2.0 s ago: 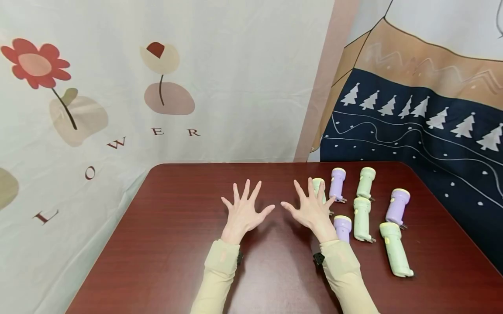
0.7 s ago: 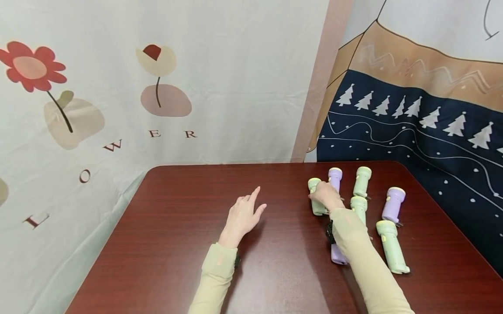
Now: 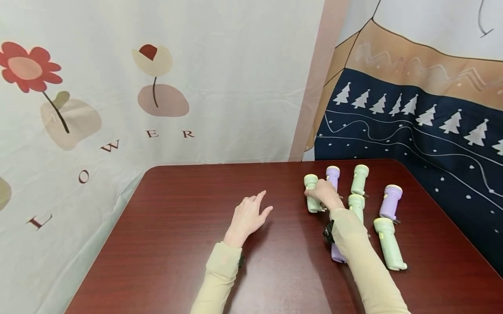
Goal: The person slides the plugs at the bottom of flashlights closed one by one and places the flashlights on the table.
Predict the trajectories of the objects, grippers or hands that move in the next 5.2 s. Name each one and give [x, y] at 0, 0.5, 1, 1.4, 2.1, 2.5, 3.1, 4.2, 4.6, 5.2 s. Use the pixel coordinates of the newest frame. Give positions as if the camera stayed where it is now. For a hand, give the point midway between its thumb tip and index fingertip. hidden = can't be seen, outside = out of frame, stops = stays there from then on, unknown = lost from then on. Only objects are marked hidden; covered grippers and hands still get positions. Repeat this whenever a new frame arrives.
light green flashlight: [313, 194] [305, 192] [299, 190] [298, 189] [298, 190] [297, 190] [296, 191] [297, 191] [297, 191] [271, 184]
left hand: [262, 199] [277, 204] [287, 208] [289, 206] [288, 208] [287, 208] [285, 209] [283, 208] [282, 207] [243, 186]
right hand: [305, 193] [298, 190] [291, 189] [291, 188] [290, 189] [289, 190] [288, 190] [289, 190] [288, 190] [262, 183]

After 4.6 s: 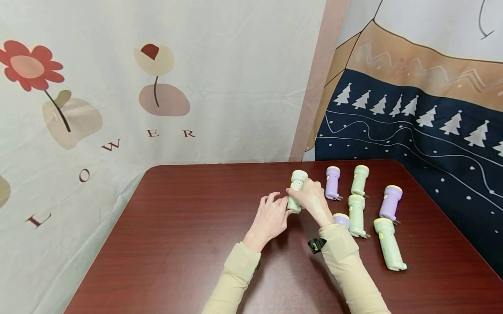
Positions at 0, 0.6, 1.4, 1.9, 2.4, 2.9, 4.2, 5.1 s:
light green flashlight: [297, 191] [272, 184] [217, 196] [213, 204] stops
left hand: [283, 207] [244, 186] [185, 186] [188, 187] [195, 191] [213, 204] [214, 211] [214, 213]
right hand: [289, 190] [262, 183] [206, 196] [202, 205] [211, 197] [287, 168] [324, 179] [320, 176]

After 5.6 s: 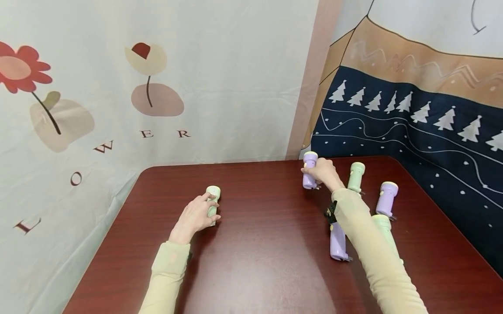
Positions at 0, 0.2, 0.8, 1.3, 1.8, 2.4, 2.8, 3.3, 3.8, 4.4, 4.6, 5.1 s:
purple flashlight: [310, 170] [306, 171] [293, 182] [288, 189] [285, 193] [284, 195] [284, 195] [283, 194] stops
left hand: [212, 213] [212, 214] [212, 213] [211, 212] [211, 212] [239, 209] [258, 208] [271, 207] stops
right hand: [303, 169] [299, 170] [286, 181] [280, 188] [278, 193] [277, 194] [276, 193] [275, 193] [274, 193] stops

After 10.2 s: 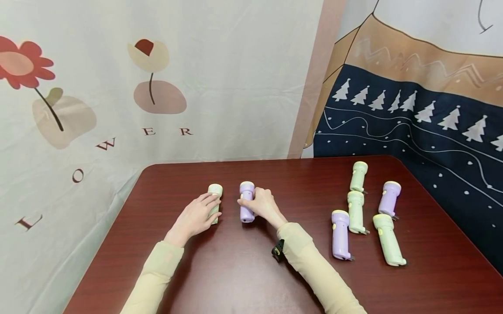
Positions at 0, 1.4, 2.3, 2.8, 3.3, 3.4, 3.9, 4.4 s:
purple flashlight: [247, 201] [228, 204] stops
left hand: [213, 208] [212, 206] [223, 209] stops
right hand: [237, 202] [219, 203] [259, 191] [308, 192] [335, 211] [337, 217] [336, 224] [334, 228]

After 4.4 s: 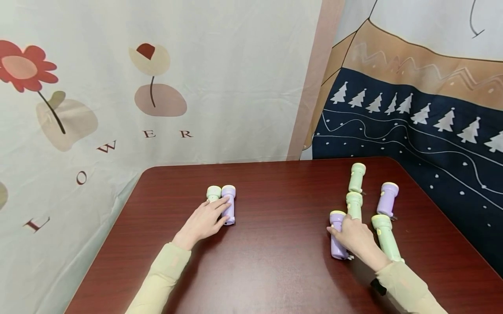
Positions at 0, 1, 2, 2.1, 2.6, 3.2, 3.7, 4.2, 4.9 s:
purple flashlight: [339, 235] [337, 225] [323, 211] [321, 210] [309, 201] [299, 197] [295, 197] stops
right hand: [333, 228] [332, 218] [319, 202] [317, 201] [305, 194] [294, 190] [291, 189] stops

